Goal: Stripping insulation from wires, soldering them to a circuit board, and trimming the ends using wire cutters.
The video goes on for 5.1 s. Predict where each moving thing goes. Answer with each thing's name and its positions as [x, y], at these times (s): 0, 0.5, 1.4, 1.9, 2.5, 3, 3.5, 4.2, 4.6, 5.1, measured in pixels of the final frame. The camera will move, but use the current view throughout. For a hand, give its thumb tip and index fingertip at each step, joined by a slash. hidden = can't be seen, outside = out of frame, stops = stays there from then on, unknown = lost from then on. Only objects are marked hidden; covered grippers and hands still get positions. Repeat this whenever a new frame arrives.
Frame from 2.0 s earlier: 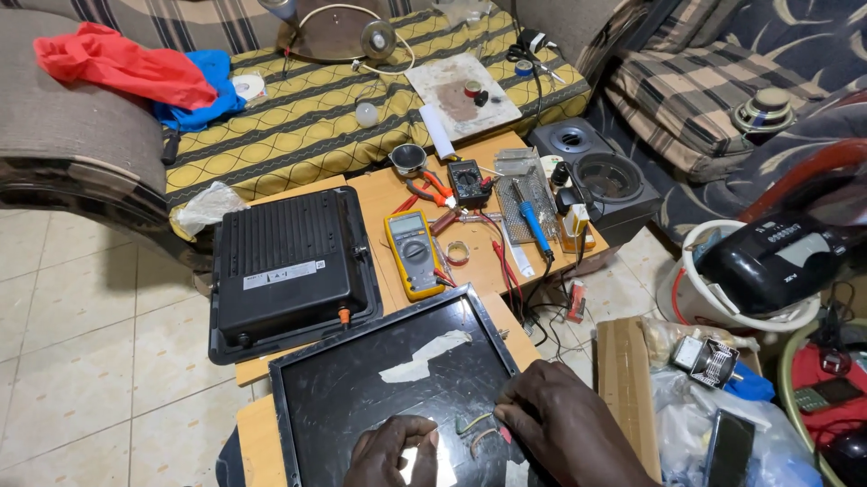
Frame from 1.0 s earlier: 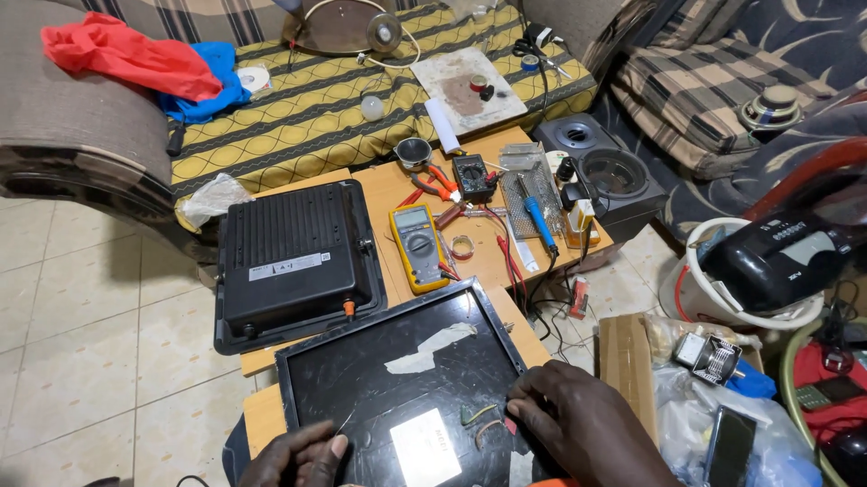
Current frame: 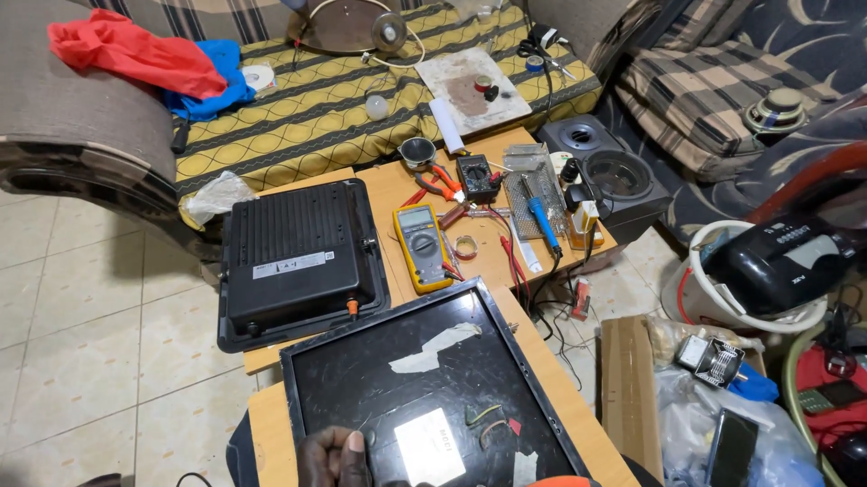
bundle of thin coiled wire: hidden [429, 409] [405, 246] [392, 239] stops
short thin wire piece: [368, 421] [337, 431] [381, 424] [386, 410] [422, 416] [432, 412] [404, 406] [448, 429] [451, 426] [428, 420]
left hand: [355, 436]/[354, 441] [319, 433]/[337, 446] [371, 434]/[379, 442] [374, 418]/[377, 421] [414, 422]/[423, 437] [421, 423]/[423, 429] [391, 420]/[399, 440] [438, 436]/[437, 436] [446, 429]/[448, 436] [425, 434]/[423, 429]

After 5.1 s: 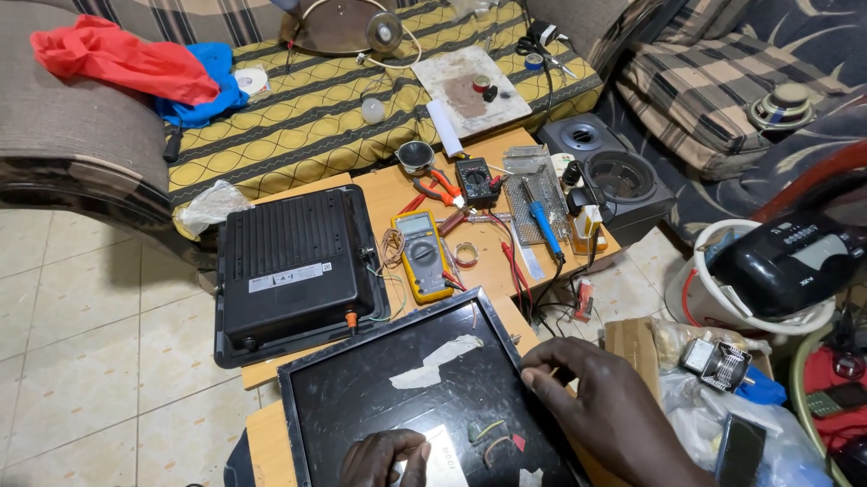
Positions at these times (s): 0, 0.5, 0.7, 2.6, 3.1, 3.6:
black framed panel: [417, 403] [417, 403] [417, 403] [417, 403] [421, 401] [418, 351]
light wooden board: [267, 441] [267, 441] [267, 441] [267, 441] [265, 445] [252, 385]
right hand: [530, 375]/[527, 374] [549, 366]/[547, 366] [542, 372]/[540, 372] [566, 412]/[575, 431] [556, 415]/[565, 418] [557, 341]/[575, 318]

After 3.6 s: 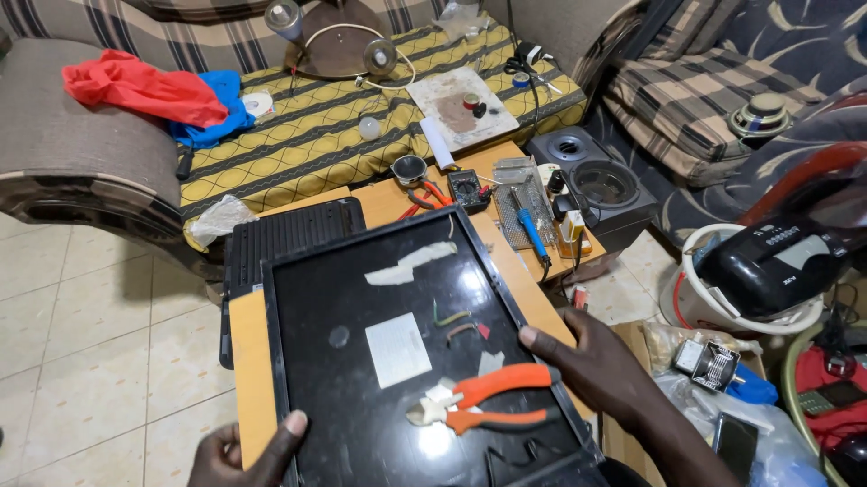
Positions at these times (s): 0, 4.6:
black framed panel: [406, 345] [396, 375]
light wooden board: [253, 372] [262, 396]
right hand: [526, 326]/[550, 310] [513, 383]/[519, 333]

